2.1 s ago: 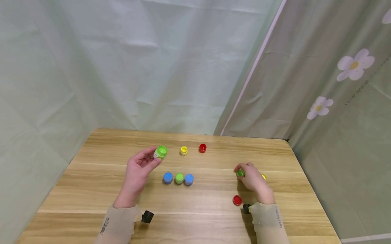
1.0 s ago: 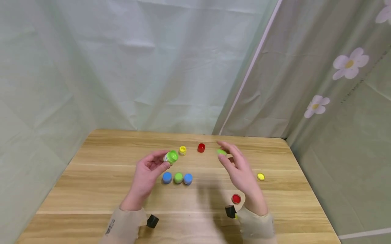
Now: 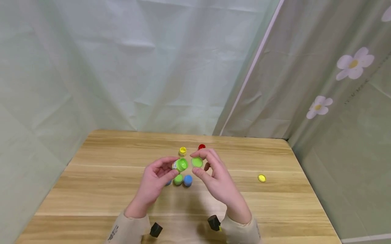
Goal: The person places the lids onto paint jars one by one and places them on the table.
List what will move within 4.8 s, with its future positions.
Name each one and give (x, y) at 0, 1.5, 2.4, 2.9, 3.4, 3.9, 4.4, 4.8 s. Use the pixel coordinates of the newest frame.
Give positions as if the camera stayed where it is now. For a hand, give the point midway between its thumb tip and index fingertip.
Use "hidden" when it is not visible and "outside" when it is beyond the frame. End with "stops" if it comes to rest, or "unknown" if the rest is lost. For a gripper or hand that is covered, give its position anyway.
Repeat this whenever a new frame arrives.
green jar lid: (197, 163) (189, 167) (189, 169) (187, 170) (188, 169) (186, 168) (186, 171) (185, 172)
right hand: (185, 164) (178, 169) (180, 170) (179, 171) (179, 171) (181, 167) (179, 173) (179, 174)

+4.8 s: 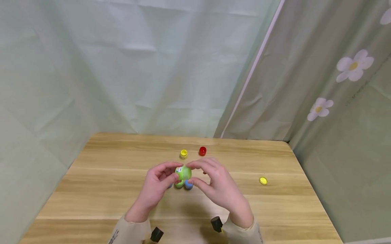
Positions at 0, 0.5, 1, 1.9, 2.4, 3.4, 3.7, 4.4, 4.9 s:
left hand: (174, 172) (174, 171) (176, 174) (175, 172) (174, 170) (175, 172) (177, 175) (179, 177) (179, 177)
right hand: (180, 176) (180, 176) (182, 175) (184, 169) (181, 175) (181, 177) (183, 177) stops

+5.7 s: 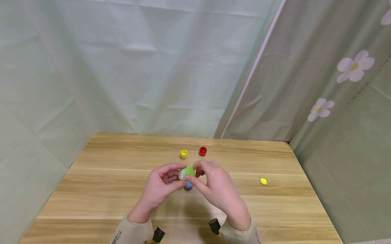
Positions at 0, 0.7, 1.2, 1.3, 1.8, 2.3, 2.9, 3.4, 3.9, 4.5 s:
green paint jar: (184, 175) (164, 164) (153, 172) (151, 174) (155, 182) stops
green jar lid: (189, 172) (164, 160) (152, 169) (150, 171) (155, 179) stops
left hand: (179, 175) (159, 164) (149, 170) (147, 173) (150, 181) (150, 180) (152, 165) (191, 152) (197, 150) (197, 151)
right hand: (182, 175) (203, 161) (220, 163) (225, 163) (238, 164) (239, 164) (243, 177) (243, 189) stops

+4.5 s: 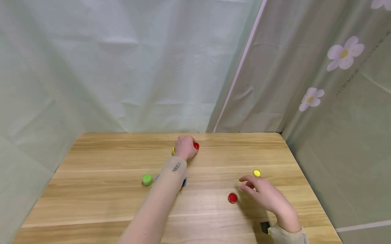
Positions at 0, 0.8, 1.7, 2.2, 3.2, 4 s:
red paint jar: (195, 146) (194, 141) (176, 163) (173, 159) (182, 166) (185, 169)
red jar lid: (233, 198) (233, 198) (232, 197) (227, 180) (201, 163) (197, 164)
left hand: (189, 147) (190, 143) (172, 162) (168, 158) (176, 164) (179, 167)
right hand: (233, 184) (228, 189) (222, 202) (214, 184) (190, 164) (189, 166)

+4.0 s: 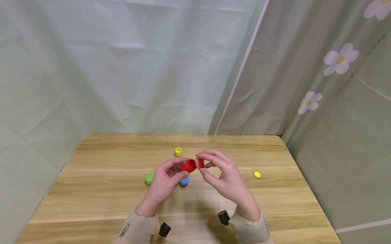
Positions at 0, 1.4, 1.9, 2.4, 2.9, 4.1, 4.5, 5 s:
red paint jar: (189, 166) (187, 168) (190, 170) stops
red jar lid: (200, 163) (194, 167) (197, 168) stops
left hand: (182, 167) (182, 167) (184, 171) (186, 173) (182, 168) (185, 171) (187, 174) (185, 171)
right hand: (192, 164) (186, 168) (188, 172) (192, 172) (188, 172) (190, 175) (192, 174) (188, 172)

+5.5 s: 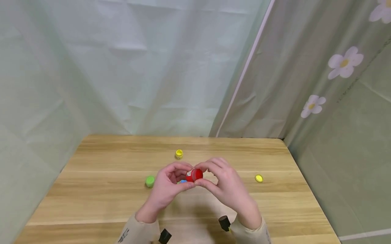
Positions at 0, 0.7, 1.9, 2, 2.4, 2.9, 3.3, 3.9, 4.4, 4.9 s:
red paint jar: (191, 176) (189, 174) (190, 175) (190, 175) (190, 175) (189, 175) (182, 169) (135, 170) (130, 180) (132, 182)
red jar lid: (197, 175) (195, 172) (196, 173) (196, 173) (197, 173) (195, 173) (184, 166) (133, 169) (130, 178) (132, 180)
left hand: (186, 177) (184, 173) (186, 177) (186, 177) (186, 177) (186, 175) (178, 168) (129, 169) (125, 180) (125, 182)
right hand: (188, 177) (188, 172) (188, 176) (188, 176) (188, 176) (187, 176) (192, 170) (198, 168) (204, 169) (215, 173)

